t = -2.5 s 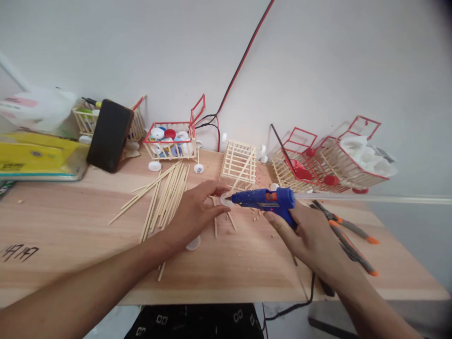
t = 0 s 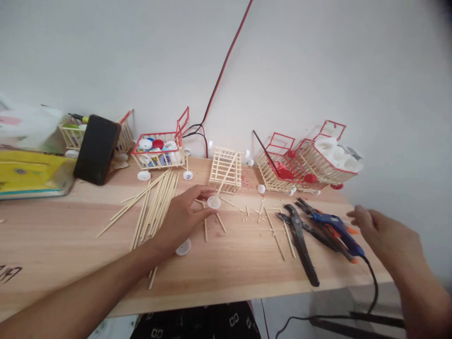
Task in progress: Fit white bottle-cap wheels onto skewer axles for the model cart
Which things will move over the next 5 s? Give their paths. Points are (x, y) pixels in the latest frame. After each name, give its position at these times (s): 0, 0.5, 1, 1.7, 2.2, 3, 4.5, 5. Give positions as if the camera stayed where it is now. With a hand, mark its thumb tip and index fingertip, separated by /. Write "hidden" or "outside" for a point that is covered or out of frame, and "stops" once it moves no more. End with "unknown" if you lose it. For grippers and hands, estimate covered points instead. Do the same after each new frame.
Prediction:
wooden skewer axle: (227, 175) (227, 175) (232, 180) (229, 184) (234, 185) (229, 189) (227, 189) (225, 189)
right hand: (345, 213)/(346, 223) (229, 179)/(221, 180) (224, 188)/(221, 196) (224, 191)/(221, 197) (226, 193)/(223, 198) (222, 194)/(219, 198) (221, 195)/(219, 201) (219, 198)/(219, 204)

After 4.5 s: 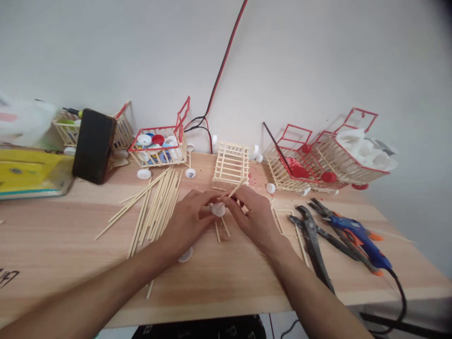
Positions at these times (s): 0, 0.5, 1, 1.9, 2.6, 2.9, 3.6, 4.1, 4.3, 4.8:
left hand: (217, 215)/(225, 198) (216, 216)/(224, 200) (221, 219)/(224, 205) (219, 218)/(221, 211) (219, 219)/(222, 211) (219, 219)/(222, 211) (209, 206)/(217, 201) (213, 215)/(220, 207) (218, 221)/(223, 208) (218, 221)/(222, 212)

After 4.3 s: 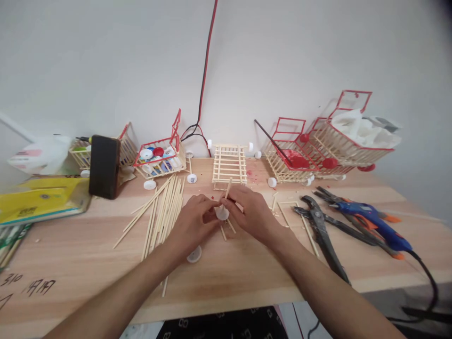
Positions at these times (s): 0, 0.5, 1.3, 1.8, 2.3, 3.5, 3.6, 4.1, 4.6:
left hand: (221, 220)/(224, 207) (222, 220)/(224, 211) (213, 221)/(216, 217) (214, 215)/(219, 219) (210, 215)/(213, 218) (202, 209)/(209, 214) (201, 206)/(209, 209) (205, 209)/(209, 201) (203, 203)/(201, 193)

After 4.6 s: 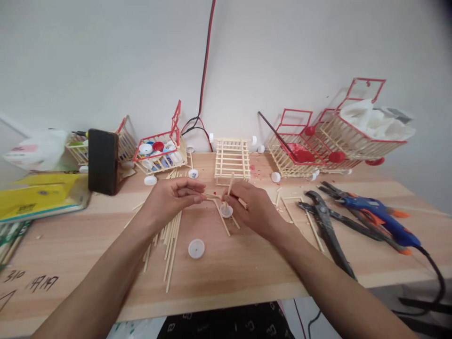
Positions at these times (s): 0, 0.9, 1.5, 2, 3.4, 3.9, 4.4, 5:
wooden skewer axle: (230, 189) (229, 190) (238, 187) (242, 186) (241, 188) (238, 189) (238, 189) (234, 188)
left hand: (205, 199)/(203, 189) (229, 220)/(226, 209) (222, 212)/(226, 206) (222, 212)/(226, 205) (220, 211)/(226, 200) (221, 212)/(225, 202) (221, 213)/(226, 203) (228, 215)/(228, 205)

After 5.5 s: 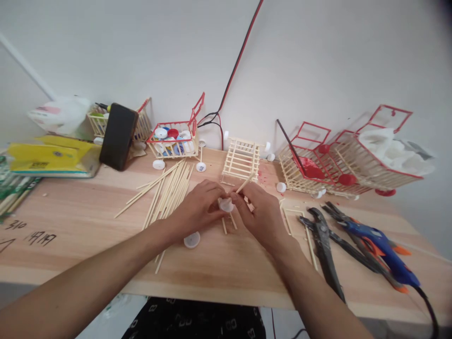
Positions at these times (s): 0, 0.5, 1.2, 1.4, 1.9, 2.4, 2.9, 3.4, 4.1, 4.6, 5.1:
left hand: (228, 213)/(231, 203) (229, 213)/(231, 200) (228, 212)/(229, 202) (227, 211)/(227, 202) (225, 211)/(228, 204) (226, 213)/(231, 205) (225, 212)/(229, 205) (225, 213)/(227, 207) (226, 215)/(229, 209) (225, 213)/(224, 210) (227, 212)/(229, 205)

